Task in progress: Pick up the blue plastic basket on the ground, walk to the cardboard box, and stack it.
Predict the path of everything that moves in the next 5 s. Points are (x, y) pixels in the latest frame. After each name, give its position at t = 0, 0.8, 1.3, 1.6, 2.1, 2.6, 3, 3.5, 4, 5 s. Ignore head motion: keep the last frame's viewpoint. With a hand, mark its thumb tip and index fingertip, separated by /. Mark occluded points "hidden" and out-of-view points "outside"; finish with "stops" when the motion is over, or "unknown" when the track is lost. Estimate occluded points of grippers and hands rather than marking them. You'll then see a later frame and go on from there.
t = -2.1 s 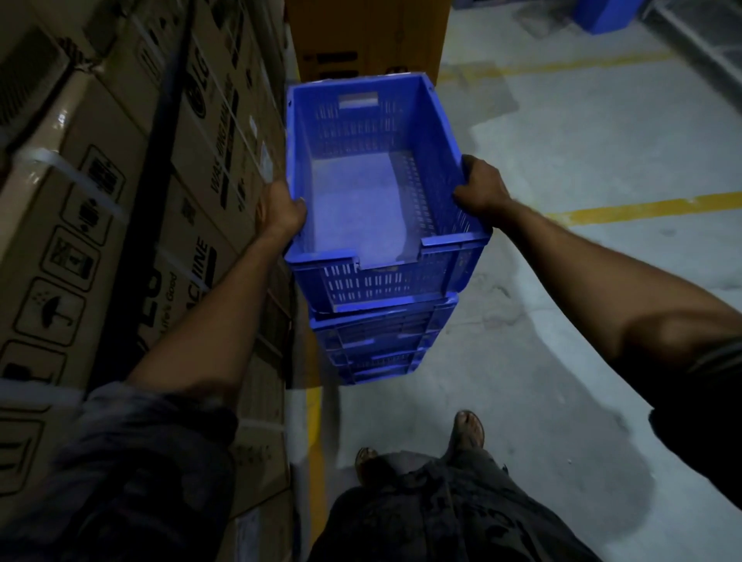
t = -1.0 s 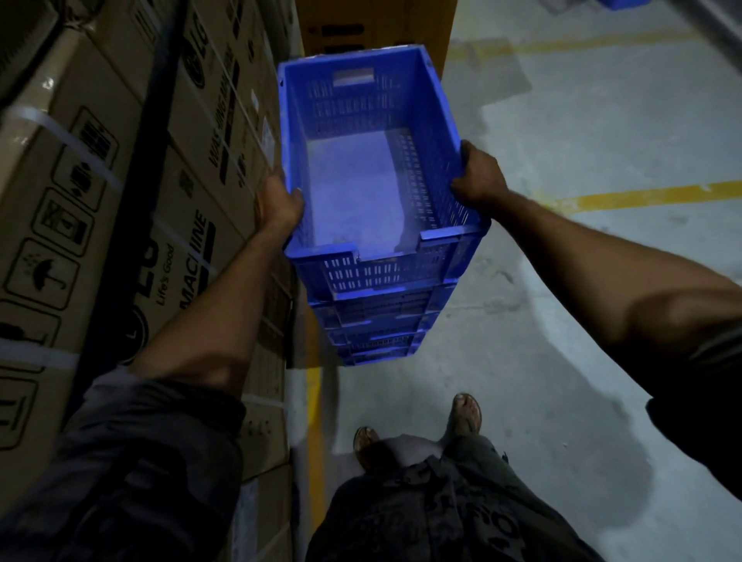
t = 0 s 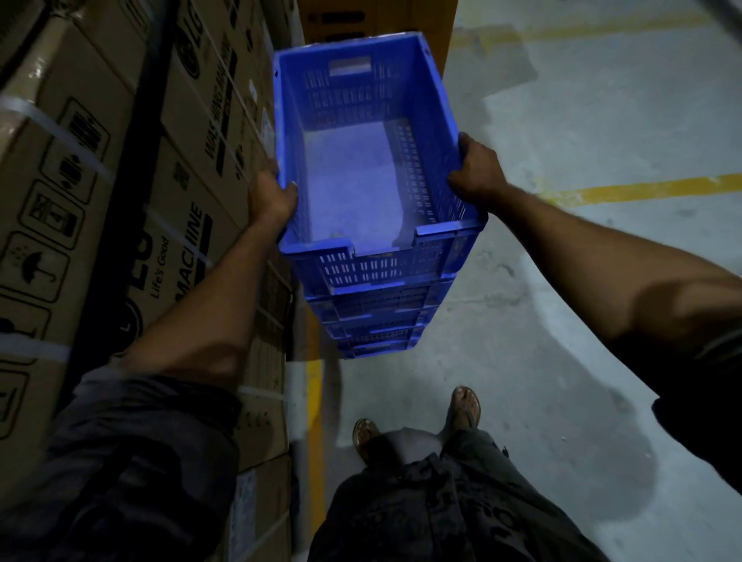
left hand: (293, 183)/(277, 173) (349, 214)/(339, 218) (338, 257)/(336, 237) (343, 267)/(336, 255) (341, 262)/(335, 252) (341, 255)/(337, 246) (345, 261)/(340, 246) (344, 268)/(337, 255) (343, 262)/(338, 248) (413, 256)/(388, 235)
right hand: (453, 177)/(452, 155) (429, 203)/(431, 205) (446, 248)/(447, 233) (448, 253)/(447, 240) (446, 249)/(447, 236) (446, 249)/(449, 232) (451, 253)/(451, 231) (456, 261)/(457, 237) (456, 253)/(452, 231) (446, 236)/(441, 224)

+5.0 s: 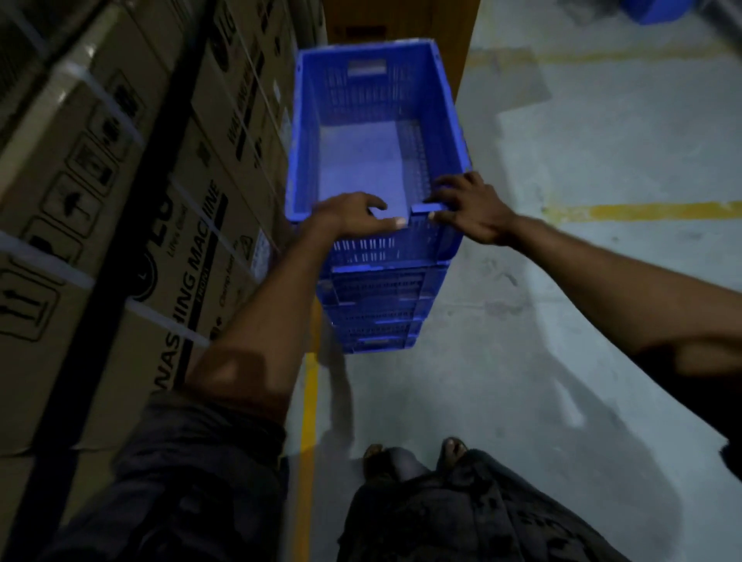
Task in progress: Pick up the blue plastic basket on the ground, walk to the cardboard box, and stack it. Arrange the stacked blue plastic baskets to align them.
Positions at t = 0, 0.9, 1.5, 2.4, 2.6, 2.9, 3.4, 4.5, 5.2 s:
left hand: (403, 227)/(384, 212) (469, 184)/(454, 212) (478, 199)/(462, 182) (447, 250)/(441, 253) (458, 243)/(449, 249) (461, 234)/(452, 245) (460, 233)/(452, 242) (429, 264)/(425, 263) (420, 289)/(418, 291)
right hand: (436, 214)/(434, 206) (448, 145)/(445, 154) (475, 149)/(454, 140) (440, 200)/(437, 196) (440, 196)/(438, 192) (443, 182)/(437, 183) (435, 182)/(429, 178) (424, 226)/(419, 222) (414, 252)/(415, 251)

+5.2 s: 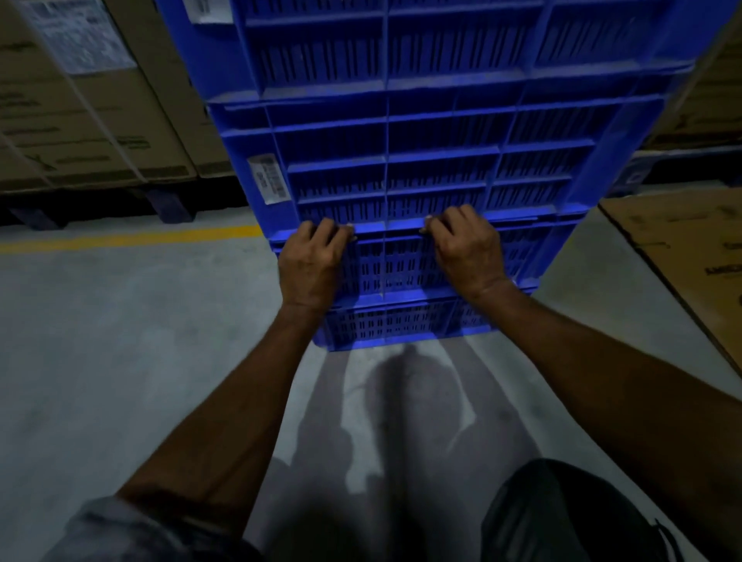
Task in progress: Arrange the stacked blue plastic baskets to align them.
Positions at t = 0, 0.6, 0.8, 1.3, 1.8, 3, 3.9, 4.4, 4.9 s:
left hand: (335, 233)/(332, 230) (349, 323)/(352, 300) (351, 321)/(349, 306) (324, 304)/(297, 300) (324, 302)/(300, 300) (299, 302)/(299, 309) (296, 253)/(291, 243) (315, 106)/(310, 78) outside
right hand: (437, 219)/(443, 225) (428, 306)/(424, 293) (428, 295)/(427, 295) (380, 290)/(393, 297) (385, 293)/(394, 304) (386, 291)/(397, 297) (386, 233)/(386, 236) (439, 80)/(436, 80) outside

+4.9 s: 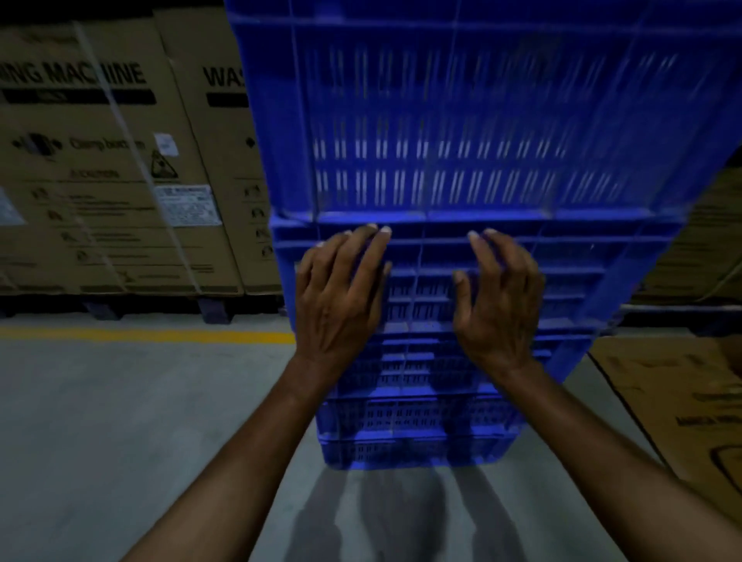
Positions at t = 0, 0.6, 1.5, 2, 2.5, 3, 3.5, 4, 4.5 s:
blue plastic basket with notched rim: (481, 110) (481, 110) (481, 110) (481, 110) (470, 109) (495, 88) (499, 62) (523, 18) (523, 18)
left hand: (379, 265)/(372, 233) (404, 3)/outside (326, 11)/(297, 5) outside/(323, 9) (302, 103)/(299, 56) (311, 94)/(302, 49) (305, 95)/(301, 50) (367, 73)/outside (522, 105)/outside
right hand: (464, 264)/(478, 232) (544, 37)/(559, 0) (435, 164)/(422, 167) outside/(515, 48) (621, 52)/(679, 44) (637, 55)/(655, 60) (636, 68)/(671, 61) (675, 91)/(657, 21) outside

